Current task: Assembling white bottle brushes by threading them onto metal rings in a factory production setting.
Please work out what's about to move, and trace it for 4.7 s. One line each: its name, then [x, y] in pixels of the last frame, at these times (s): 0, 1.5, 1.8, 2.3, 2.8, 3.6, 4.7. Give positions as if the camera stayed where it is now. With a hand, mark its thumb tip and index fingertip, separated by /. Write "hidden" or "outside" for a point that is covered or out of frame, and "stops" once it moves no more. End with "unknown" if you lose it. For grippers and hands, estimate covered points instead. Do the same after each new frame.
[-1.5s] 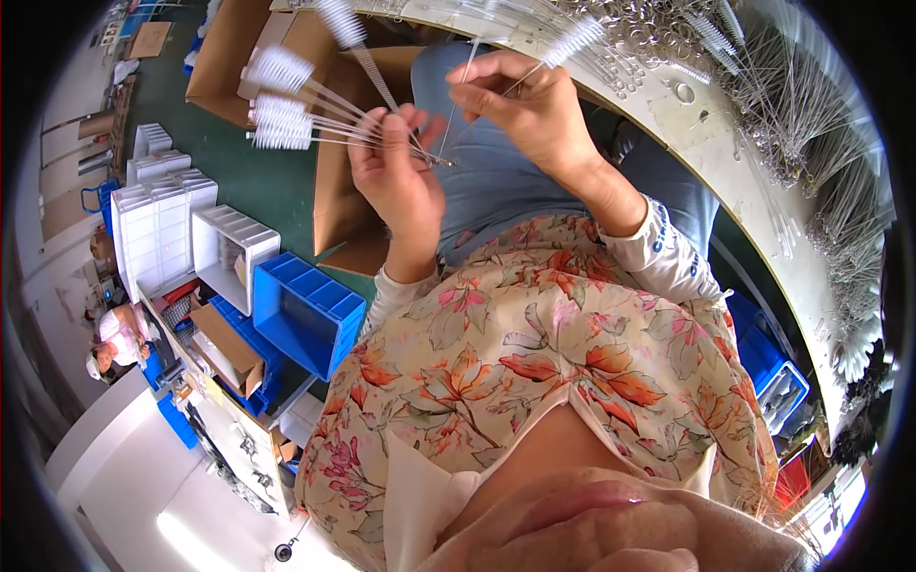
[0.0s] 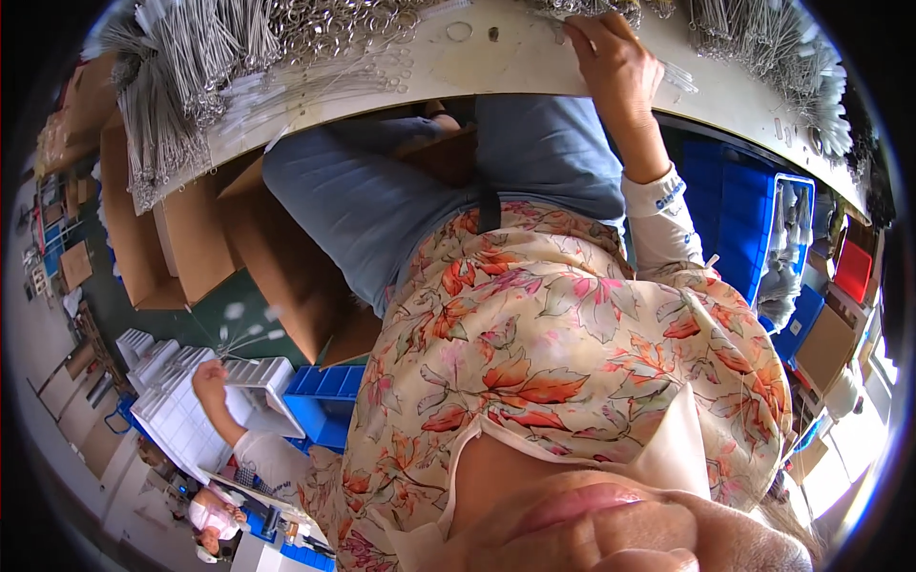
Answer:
set of white bottle brushes on a ring: [238, 336] [253, 323] [245, 300] [257, 300] [246, 274] [252, 261] [282, 258]
single thin brush with wire loop: hidden [258, 259] [268, 249] [273, 245] hidden hidden hidden
left hand: [216, 370]/[216, 361] [242, 332]/[241, 318] [236, 306]/[225, 286] [233, 283]/[227, 268] [230, 268]/[218, 267] [238, 264]/[229, 252] [252, 236]/[244, 230]
right hand: [568, 28]/[572, 22] [260, 315]/[254, 309] [263, 306]/[256, 299] [266, 304]/[260, 295] [252, 258]/[212, 256] [277, 268]/[261, 263] [286, 248]/[263, 244]

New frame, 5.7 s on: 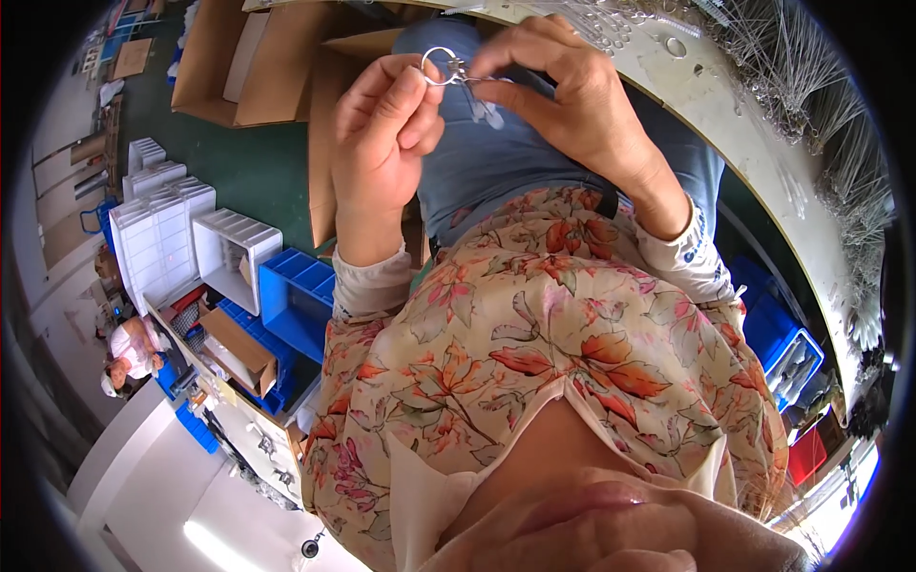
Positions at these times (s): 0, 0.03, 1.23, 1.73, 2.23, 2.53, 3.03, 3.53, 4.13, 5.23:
set of white bottle brushes on a ring: [469, 89] [471, 90] [622, 139] [650, 102] [565, 109] [545, 95] [448, 109] [320, 150] [411, 175] hidden
left hand: [404, 71]/[435, 67] [406, 73]/[436, 69] [608, 128]/[597, 145] [618, 14]/[609, 12] [553, 97]/[562, 90] [521, 74]/[537, 73] [418, 70]/[452, 57] [381, 127]/[379, 115] [436, 193]/[436, 193] unknown
right hand: [466, 77]/[474, 68] [458, 72]/[471, 66] [627, 172]/[627, 161] [647, 123]/[651, 105] [568, 124]/[587, 98] [548, 123]/[562, 98] [468, 82]/[475, 65] [445, 101]/[439, 118] [508, 93]/[498, 106] [600, 96]/[584, 101]

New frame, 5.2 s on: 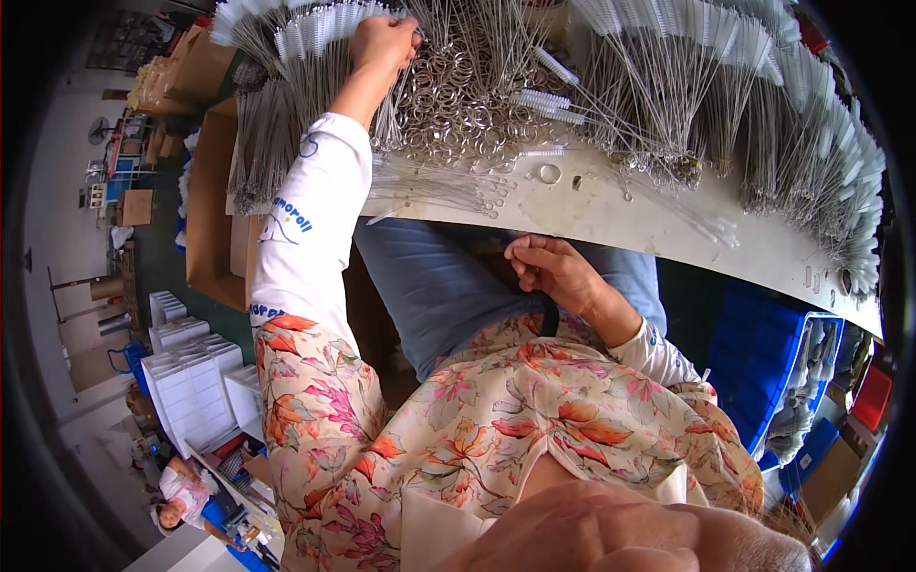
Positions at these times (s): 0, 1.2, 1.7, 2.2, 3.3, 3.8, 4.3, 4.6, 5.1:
set of white bottle brushes on a ring: hidden hidden hidden hidden [363, 262] [352, 262] [295, 362] [310, 360] [312, 322]
right hand: [522, 249]/[513, 257] [511, 259]/[504, 268] [517, 271]/[509, 280] [351, 185]/[275, 190] [365, 290]/[350, 280] [360, 291]/[354, 282] [345, 374]/[368, 400] [327, 347]/[322, 336] [304, 313]/[300, 310]

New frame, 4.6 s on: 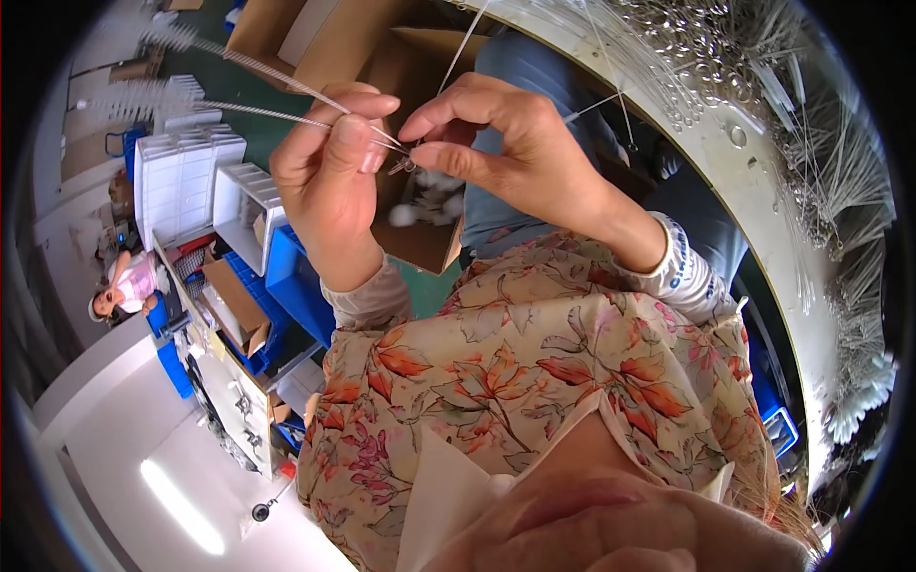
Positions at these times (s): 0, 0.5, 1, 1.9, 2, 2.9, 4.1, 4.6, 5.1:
set of white bottle brushes on a ring: [394, 154] [434, 100] [467, 103] [342, 168] [366, 143] [417, 170] [446, 184] [515, 186] [576, 185]
left hand: [354, 124]/[381, 104] [386, 141]/[373, 96] [522, 118]/[518, 95] [403, 160]/[412, 149] [379, 167]/[385, 154] [414, 178]/[410, 174] [383, 176]/[383, 176] [448, 168]/[448, 164] [540, 183]/[537, 174]
right hand: [427, 148]/[425, 130] [439, 78]/[443, 68] outside [331, 81]/[337, 80] [334, 92]/[341, 91] [427, 156]/[420, 159] [770, 243]/[773, 237] [790, 235]/[795, 224] [827, 277]/[830, 274]

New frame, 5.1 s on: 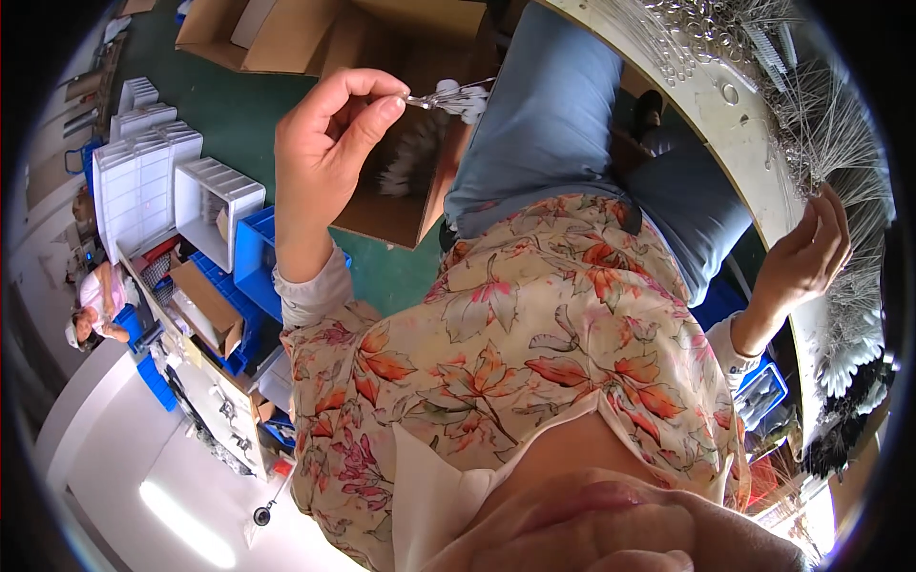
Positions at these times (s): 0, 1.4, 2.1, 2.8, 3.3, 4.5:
set of white bottle brushes on a ring: [447, 99] [490, 74] [477, 80] [472, 89] [478, 87] [422, 54]
single thin brush with wire loop: hidden [562, 53] [498, 39] [490, 86] hidden hidden
left hand: [400, 103]/[398, 95] [464, 73]/[472, 58] [451, 49]/[447, 36] [442, 50]/[440, 39] [469, 43]/[470, 27] [387, 39]/[379, 31]
right hand: [813, 198]/[816, 194] [506, 86]/[499, 72] [524, 60]/[490, 21] [515, 105]/[492, 79] [505, 77]/[494, 58] outside/[399, 8]

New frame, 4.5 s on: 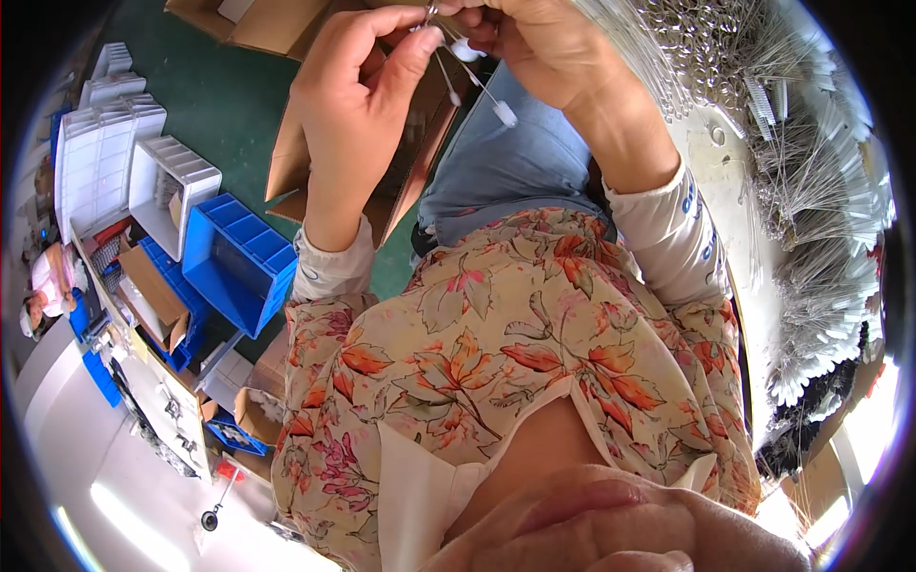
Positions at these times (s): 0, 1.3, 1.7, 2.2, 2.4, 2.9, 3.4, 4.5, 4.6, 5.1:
set of white bottle brushes on a ring: [458, 54] [375, 171] [526, 183] [740, 231] [734, 244] [626, 138] [329, 132] [397, 121] stops
bunch of thin wire brushes: [651, 60] [651, 60] [651, 60] [651, 60] [651, 60] [651, 60] [651, 60] [568, 51] [562, 58] [549, 87]
left hand: [426, 31]/[418, 19] [438, 167]/[448, 191] [482, 179]/[471, 212] [673, 175]/[676, 161] [700, 108]/[706, 93] [536, 156]/[572, 191] [350, 127]/[358, 127] [616, 60]/[623, 72] [611, 57]/[613, 62] [578, 115]/[580, 82]
right hand: outside/[446, 1] [469, 190]/[469, 179] [514, 228]/[508, 214] [700, 146]/[688, 156] [738, 207]/[706, 213] [588, 275]/[589, 242] [637, 67]/[662, 38] [641, 95]/[645, 87] [637, 99]/[641, 94] [639, 76]/[641, 74]

